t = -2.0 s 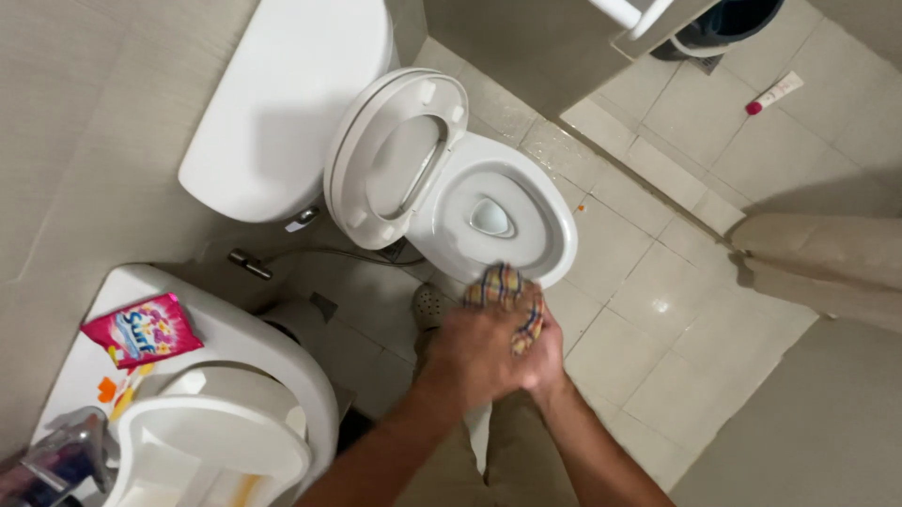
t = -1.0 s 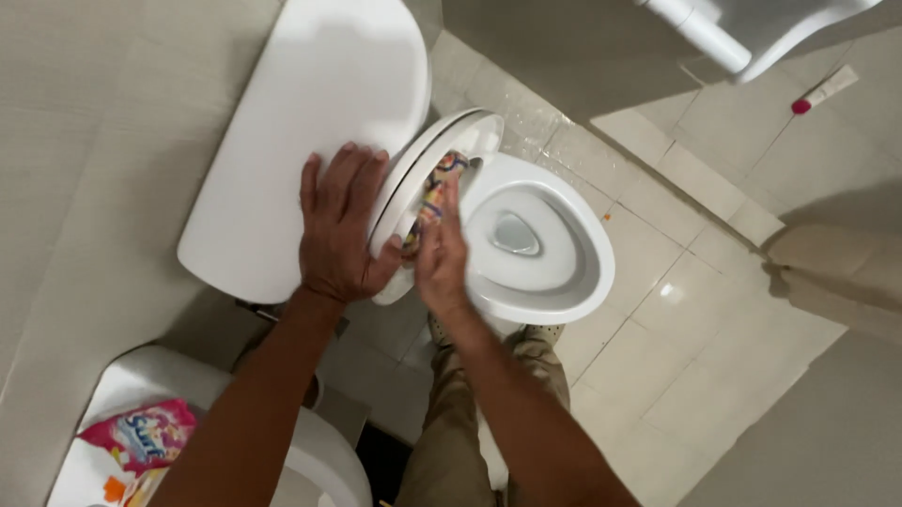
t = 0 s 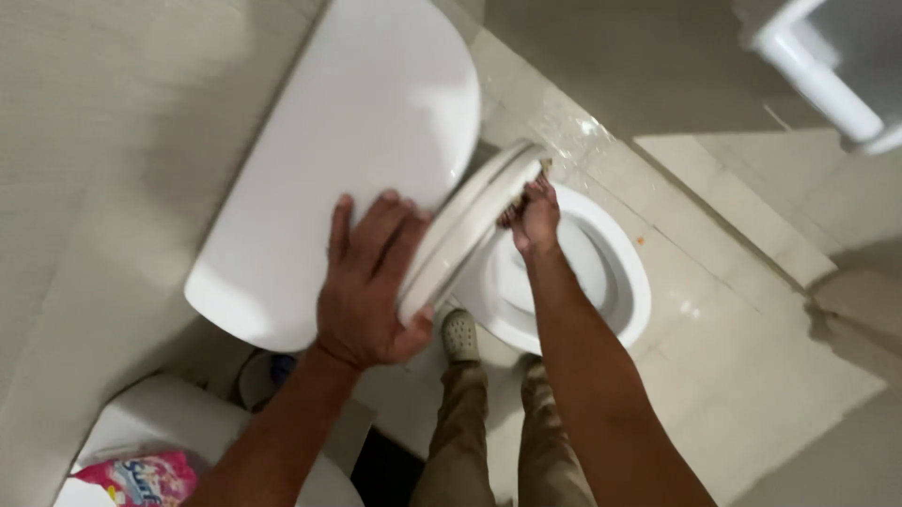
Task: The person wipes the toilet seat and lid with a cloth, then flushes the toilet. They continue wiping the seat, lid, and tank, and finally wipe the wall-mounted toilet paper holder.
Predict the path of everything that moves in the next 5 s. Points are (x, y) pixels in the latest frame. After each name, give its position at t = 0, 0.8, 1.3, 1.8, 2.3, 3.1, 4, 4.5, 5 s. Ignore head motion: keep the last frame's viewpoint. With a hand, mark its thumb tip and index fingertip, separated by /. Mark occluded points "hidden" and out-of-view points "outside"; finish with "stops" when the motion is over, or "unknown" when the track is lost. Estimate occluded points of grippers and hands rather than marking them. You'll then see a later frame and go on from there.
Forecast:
multicolored plaid cloth: (521, 199) (462, 286) (433, 323) (451, 315) (418, 332) (443, 297) (673, 420) (677, 324) (648, 280)
white toilet seat: (479, 232) (479, 232) (479, 232) (479, 232) (479, 232) (462, 245) (572, 322) (568, 286) (559, 275)
left hand: (433, 308)/(428, 214) (432, 321)/(426, 231) (424, 319)/(413, 230) (415, 319)/(406, 229) (394, 296)/(406, 229) (397, 306)/(409, 231) (423, 301)/(416, 228) (443, 305)/(432, 231) (448, 306)/(431, 229)
right hand: (524, 185)/(531, 172) (448, 293)/(444, 288) (431, 317)/(434, 325) (461, 328)/(463, 332) (401, 343)/(402, 334) (456, 310)/(461, 258) (675, 415)/(668, 413) (683, 328)/(682, 325) (640, 312)/(644, 286)

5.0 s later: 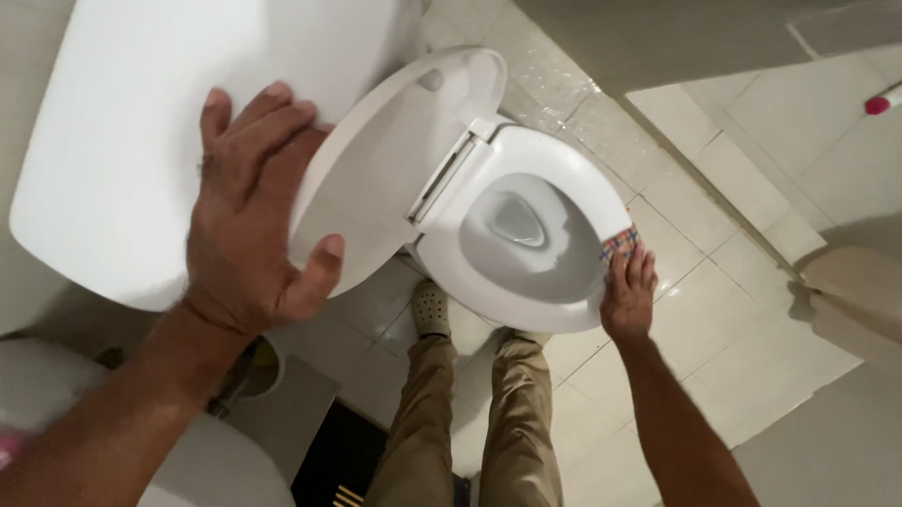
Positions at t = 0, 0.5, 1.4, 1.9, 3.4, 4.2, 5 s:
multicolored plaid cloth: (620, 245) (530, 136) (482, 299) (492, 185) (490, 112) (451, 149) (402, 128)
left hand: (334, 240)/(320, 134) (322, 239)/(318, 139) (297, 221)/(313, 131) (310, 220)/(325, 128) (316, 209)/(326, 113) (310, 220)/(321, 125) (327, 283)/(312, 137)
right hand: (610, 280)/(616, 251) (518, 180)/(504, 136) (470, 310)/(465, 286) (497, 192)/(494, 193) (481, 125)/(487, 123) (480, 121)/(469, 127) (393, 168)/(381, 110)

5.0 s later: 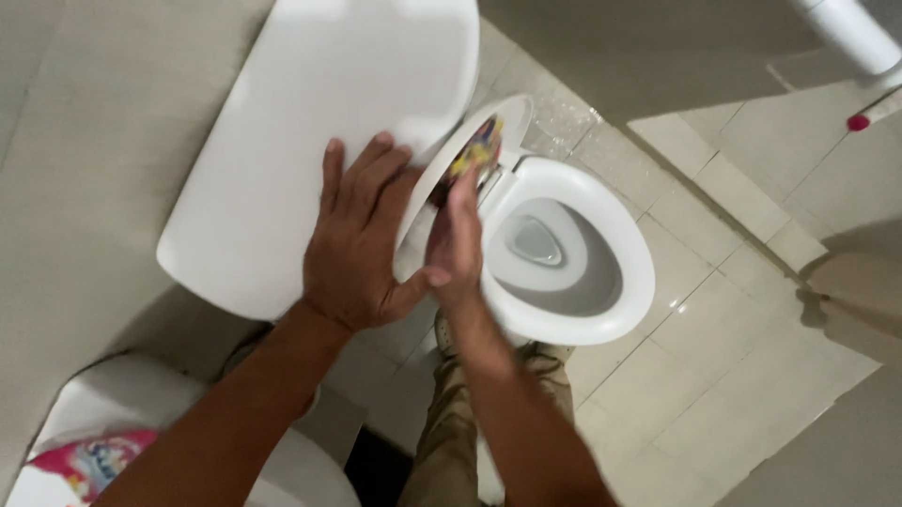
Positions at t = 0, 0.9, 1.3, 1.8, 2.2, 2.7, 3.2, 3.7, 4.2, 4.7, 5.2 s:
multicolored plaid cloth: (474, 154) (415, 244) (417, 263) (417, 245) (453, 194) (499, 152) (477, 168) (520, 257) (572, 361) (684, 365) (635, 297)
white toilet lid: (454, 180) (454, 180) (454, 180) (454, 180) (454, 180) (454, 180) (454, 180) (454, 180) (466, 233) (575, 274) (555, 231)
left hand: (446, 272)/(420, 163) (439, 253)/(417, 156) (447, 234)/(420, 146) (438, 237)/(410, 154) (434, 238)/(411, 149) (449, 226)/(423, 142) (437, 228)/(411, 148) (428, 227)/(403, 143) (442, 261)/(418, 183) (629, 394)/(644, 350) (564, 317)/(580, 294)
right hand: (468, 186)/(453, 140) (442, 267)/(436, 229) (424, 285)/(427, 263) (425, 257)/(431, 276) (452, 207)/(457, 202) (493, 157)/(491, 150) (477, 171)/(479, 178) (416, 274)/(412, 285) (583, 365)/(580, 345) (711, 373)/(702, 362) (614, 326)/(628, 300)

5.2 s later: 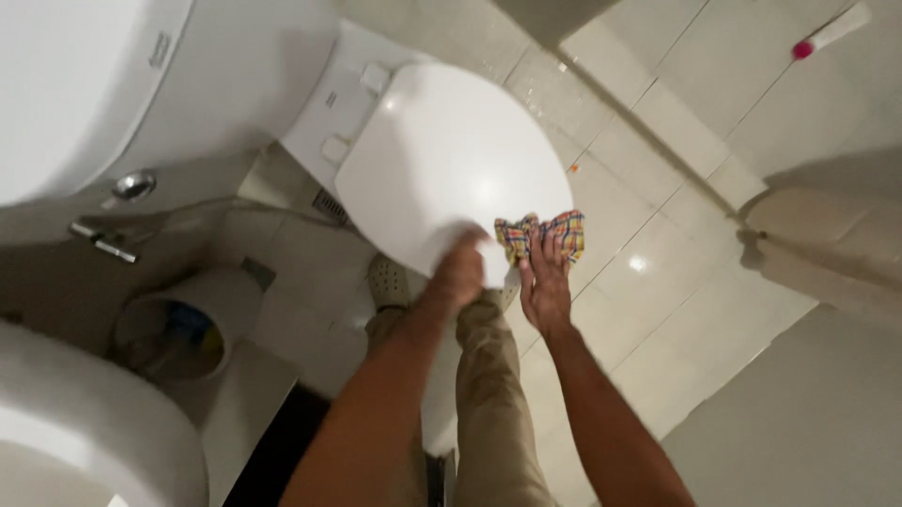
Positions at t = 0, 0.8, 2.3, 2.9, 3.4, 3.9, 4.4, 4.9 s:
multicolored plaid cloth: (541, 237) (501, 117) (535, 231) (411, 190) (385, 189) (361, 188) (339, 187) (345, 99)
left hand: (469, 263)/(486, 238) (378, 212)/(328, 169) (361, 211)/(338, 174) (366, 212)/(342, 189) (366, 209)/(351, 190) (362, 207)/(344, 187) (365, 208)/(360, 200) (361, 206)/(349, 194)
right hand: (521, 270)/(534, 240) (489, 142)/(498, 104) (520, 242)/(527, 207) (422, 205)/(406, 188) (375, 101)/(387, 106) (386, 85)/(401, 94) (341, 167)/(360, 176) (349, 100)/(339, 91)

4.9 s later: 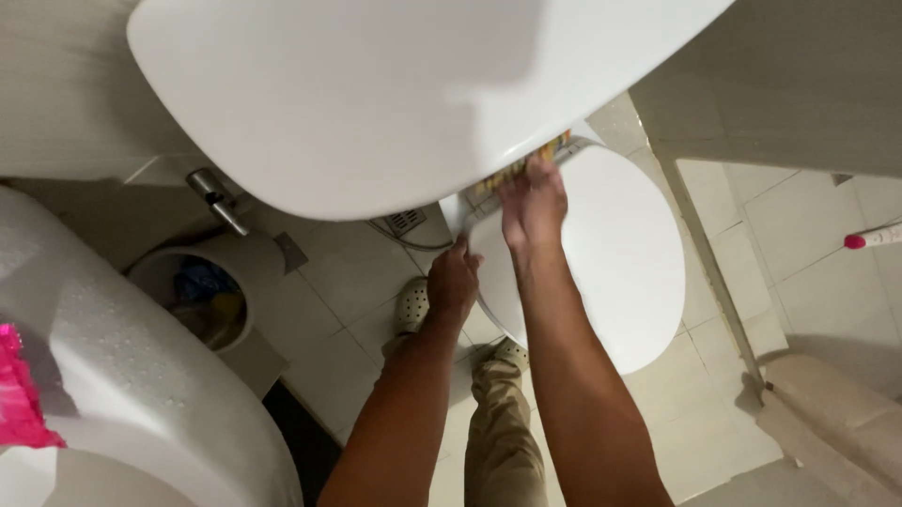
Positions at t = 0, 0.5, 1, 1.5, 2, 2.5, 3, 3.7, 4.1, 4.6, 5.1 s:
multicolored plaid cloth: (524, 163) (485, 201) outside outside (440, 31) outside (358, 130) (481, 84) (413, 143) outside (447, 33)
left hand: (476, 256)/(464, 236) (472, 260)/(458, 241) (367, 234)/(405, 219) (305, 122)/(340, 119) (316, 126)/(340, 118) (298, 112)/(346, 117) (267, 46)/(316, 65) (372, 69)/(365, 94) (372, 64)/(361, 102) (359, 69)/(354, 94) (367, 77)/(361, 96)
right hand: (526, 166)/(524, 155) (500, 177)/(499, 164) outside outside (407, 73)/(376, 7) outside (340, 141)/(323, 125) (439, 143)/(437, 76) (396, 189)/(363, 137) outside (393, 70)/(376, 11)

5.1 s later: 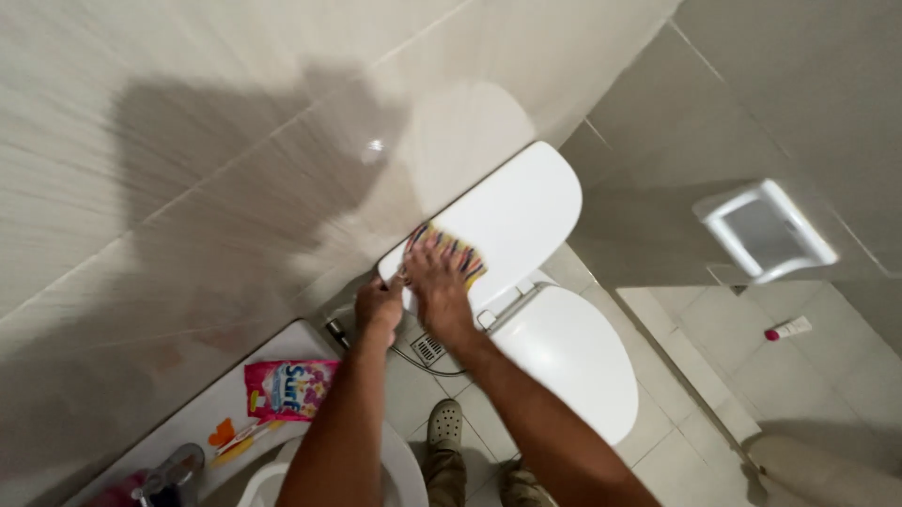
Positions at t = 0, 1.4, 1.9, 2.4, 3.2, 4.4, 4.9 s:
multicolored plaid cloth: (445, 255) outside outside outside outside (733, 271) outside
left hand: (399, 274)/(392, 282) (405, 286)/(355, 281) outside outside outside (748, 271)/(729, 258) outside
right hand: (421, 274)/(411, 251) outside/(628, 506) outside outside outside outside outside

